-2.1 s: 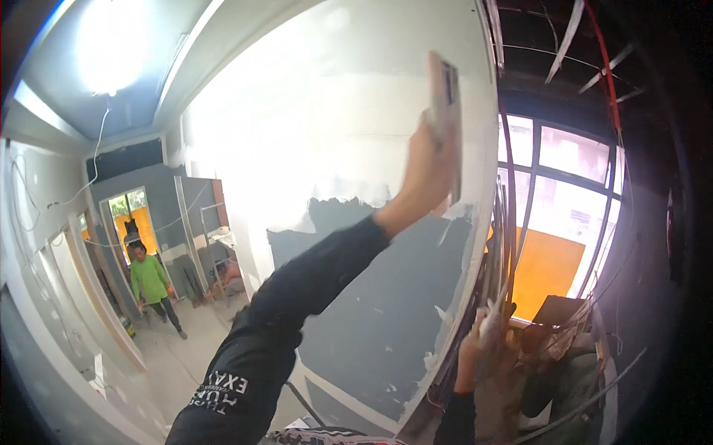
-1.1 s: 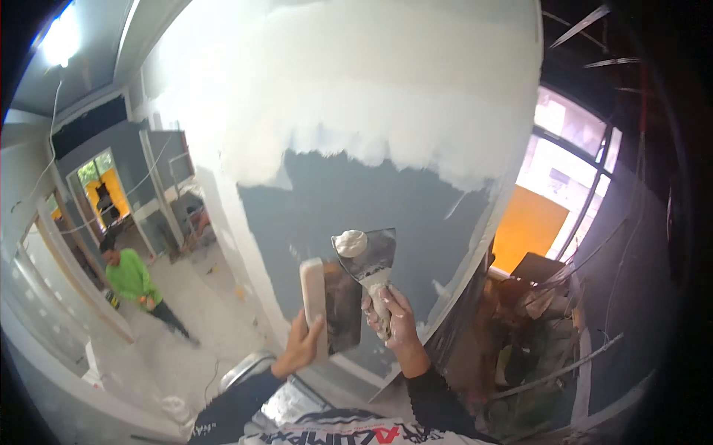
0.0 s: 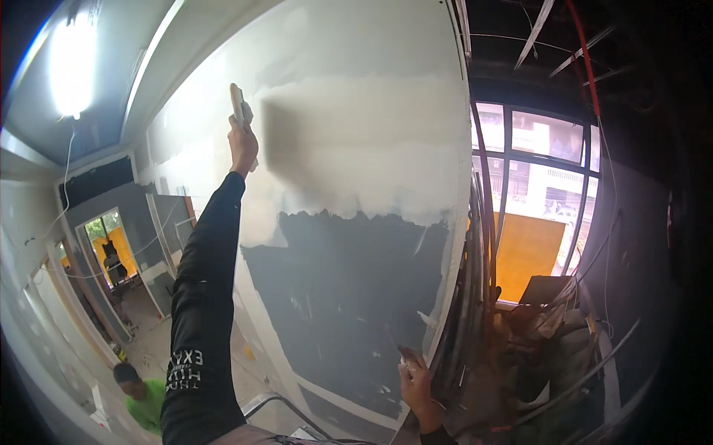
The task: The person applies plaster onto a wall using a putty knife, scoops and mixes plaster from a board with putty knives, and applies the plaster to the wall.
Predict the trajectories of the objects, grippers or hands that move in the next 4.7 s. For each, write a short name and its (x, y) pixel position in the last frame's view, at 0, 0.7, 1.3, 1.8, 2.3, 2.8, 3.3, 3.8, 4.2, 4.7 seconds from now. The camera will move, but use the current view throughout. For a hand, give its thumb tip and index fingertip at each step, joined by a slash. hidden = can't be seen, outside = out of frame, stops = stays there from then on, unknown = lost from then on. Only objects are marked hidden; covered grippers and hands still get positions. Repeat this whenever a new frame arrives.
rectangular steel plastering blade with wooden grip: (243, 125) (315, 107) (506, 111) (461, 210) (409, 302) (381, 324) (350, 253) (378, 261) (329, 330) (292, 391)
putty knife with plaster-covered handle: (410, 358) (465, 298) (476, 291) (514, 369) (449, 313) (415, 323) (459, 363) (419, 318) (460, 190) (424, 85)
left hand: (247, 122)/(242, 117) (330, 111)/(317, 105) (515, 131)/(501, 102) (447, 201)/(437, 184) (397, 307)/(398, 283) (352, 312)/(369, 309) (322, 251)/(331, 237) (353, 276)/(353, 255) (314, 332)/(317, 320) (279, 383)/(279, 381)
right hand: (405, 365)/(405, 352) (452, 308)/(456, 301) (458, 306)/(462, 301) (505, 376)/(489, 376) (455, 335)/(442, 329) (443, 351)/(426, 327) (461, 384)/(456, 373) (431, 343)/(424, 338) (484, 235)/(468, 198) (447, 92)/(419, 83)

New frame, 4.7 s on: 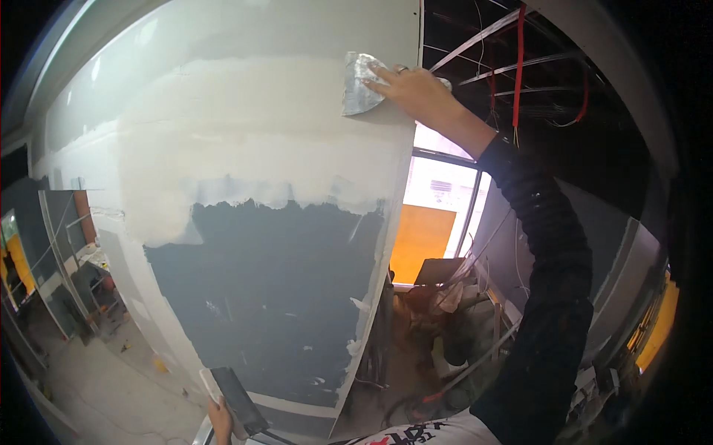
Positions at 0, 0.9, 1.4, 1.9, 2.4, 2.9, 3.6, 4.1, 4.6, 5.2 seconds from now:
rectangular steel plastering blade with wooden grip: (235, 403) (278, 379) (266, 379) (139, 258) (115, 156) (110, 132) (125, 124) (167, 115) (216, 103) (332, 95)
putty knife with plaster-covered handle: (379, 83) (341, 346) (338, 361) (419, 299) (398, 281) (405, 311) (396, 296) (389, 285) (382, 277) (380, 272)
left hand: (219, 396)/(217, 394) (255, 382)/(270, 378) (244, 377)/(260, 375) (129, 263)/(121, 254) (111, 146)/(102, 143) (113, 124)/(102, 121) (131, 114)/(125, 115) (175, 109)/(165, 104) (230, 104)/(216, 93) (352, 112)/(337, 83)
right hand: (399, 93)/(374, 81) (391, 346)/(359, 338) (364, 371)/(338, 365) (404, 315)/(406, 312) (384, 291)/(382, 286) (397, 304)/(397, 301) (388, 300)/(390, 295) (382, 285)/(380, 278) (380, 281)/(373, 275) (380, 279)/(377, 274)

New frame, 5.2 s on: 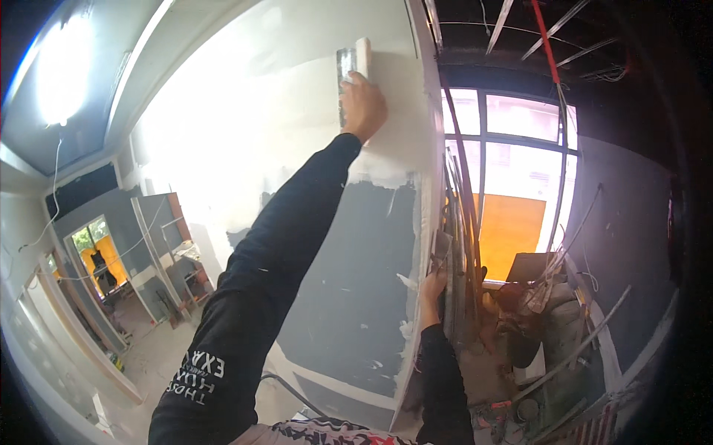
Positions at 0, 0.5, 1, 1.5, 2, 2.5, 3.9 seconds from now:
rectangular steel plastering blade with wooden grip: (355, 87) (506, 108) (334, 238) (314, 277) (298, 306) (185, 167) (190, 132)
putty knife with plaster-covered handle: (440, 254) (445, 282) (450, 321) (354, 300) (333, 288) (457, 245) (472, 286)
left hand: (377, 97)/(358, 76) (496, 125)/(490, 97) (322, 244)/(321, 235) (301, 287)/(299, 277) (274, 298)/(295, 299) (178, 164)/(175, 161) (193, 124)/(189, 123)
right hand: (437, 261)/(438, 257) (444, 265)/(445, 262) (446, 342)/(444, 327) (364, 309)/(353, 309) (368, 304)/(345, 285) (452, 255)/(455, 243) (447, 296)/(459, 286)

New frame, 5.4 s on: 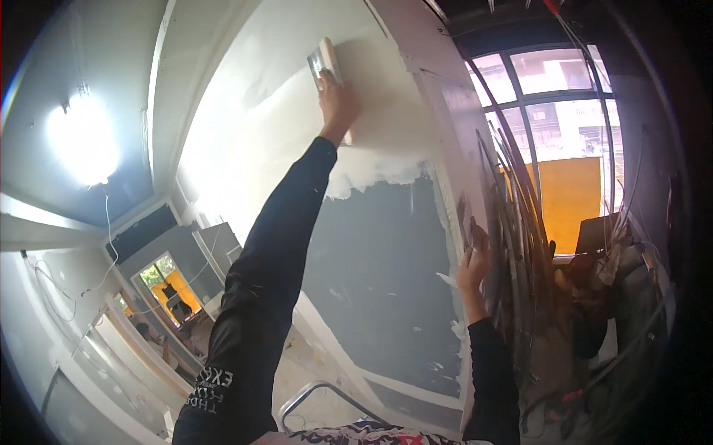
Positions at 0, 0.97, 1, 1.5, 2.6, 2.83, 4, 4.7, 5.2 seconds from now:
rectangular steel plastering blade with wooden grip: (330, 89) (360, 286) (357, 300) (307, 382) (303, 384) (302, 385) (299, 387) (231, 240) (216, 178)
putty knife with plaster-covered handle: (467, 226) (552, 254) (540, 238) (255, 87) (243, 102) (258, 137) (472, 313) (507, 285) hidden
left hand: (350, 85)/(327, 74) (349, 290)/(359, 285) (341, 306)/(350, 301) (293, 385)/(292, 385) (292, 387)/(290, 392) (288, 387)/(286, 391) (284, 383)/(287, 386) (220, 243)/(225, 241) (216, 176)/(208, 178)
right hand: (473, 242)/(475, 224) (534, 282)/(543, 263) (526, 263)/(531, 241) (265, 90)/(261, 86) (249, 105)/(247, 97) (279, 149)/(273, 127) (466, 316)/(473, 304) (492, 292)/(500, 282) (498, 313)/(506, 309)

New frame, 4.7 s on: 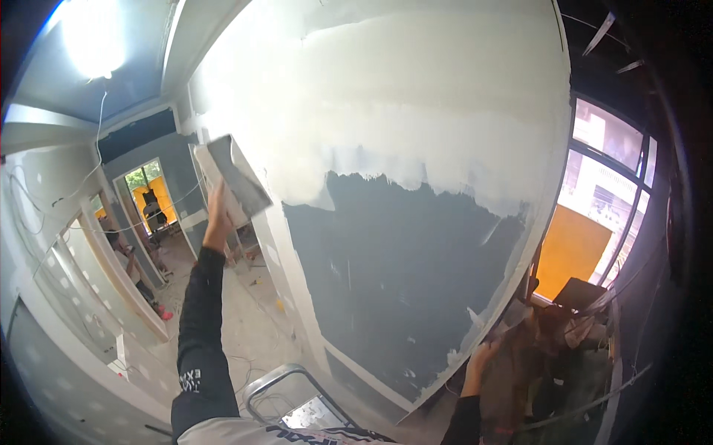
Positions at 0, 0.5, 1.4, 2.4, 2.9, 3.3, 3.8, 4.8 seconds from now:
rectangular steel plastering blade with wooden grip: (233, 180) (233, 96) (249, 83) (314, 66) (383, 48) (450, 47) (578, 102) (336, 286)
putty knife with plaster-covered handle: (508, 328) hidden hidden (491, 318) (495, 312) (495, 310) (500, 313) (417, 381)
left hand: (218, 182)/(224, 178) (234, 94)/(224, 93) (253, 78)/(251, 76) (331, 66)/(316, 53) (403, 62)/(381, 38) (481, 69)/(452, 33) (595, 128)/(581, 77) (317, 293)/(327, 284)
right hand: (492, 329)/(501, 321) (485, 346)/(492, 344) (483, 347)/(495, 344) (485, 331)/(494, 325) (486, 325)/(497, 318) (487, 326)/(498, 319) (492, 326)/(502, 319) (423, 399)/(411, 390)

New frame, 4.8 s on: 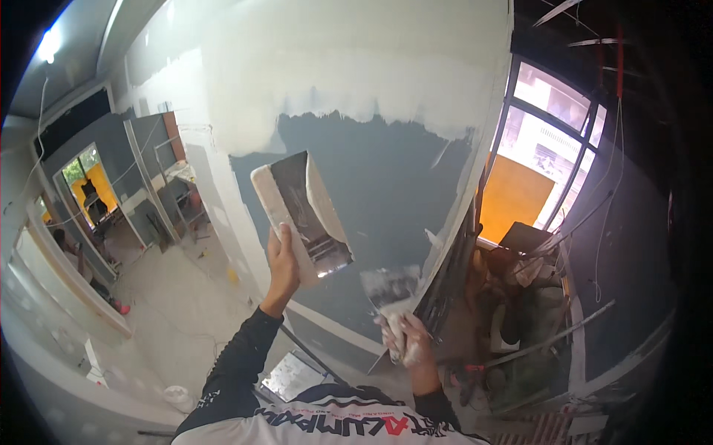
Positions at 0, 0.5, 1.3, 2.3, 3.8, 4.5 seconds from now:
rectangular steel plastering blade with wooden grip: (302, 218) (325, 271) (207, 125) (204, 84) (301, 174) (301, 253)
putty knife with plaster-covered handle: (393, 304) (377, 226) (502, 237) (479, 253) (443, 267) (356, 204)
left hand: (285, 226)/(292, 219) (309, 278)/(310, 268) (201, 128)/(193, 122) (209, 82)/(206, 76) (295, 187)/(290, 170) (288, 256)/(289, 243)
right hand: (403, 321)/(389, 314) (380, 249)/(369, 243) (485, 246)/(489, 240) (462, 256)/(468, 252) (449, 285)/(444, 278) (367, 226)/(355, 226)

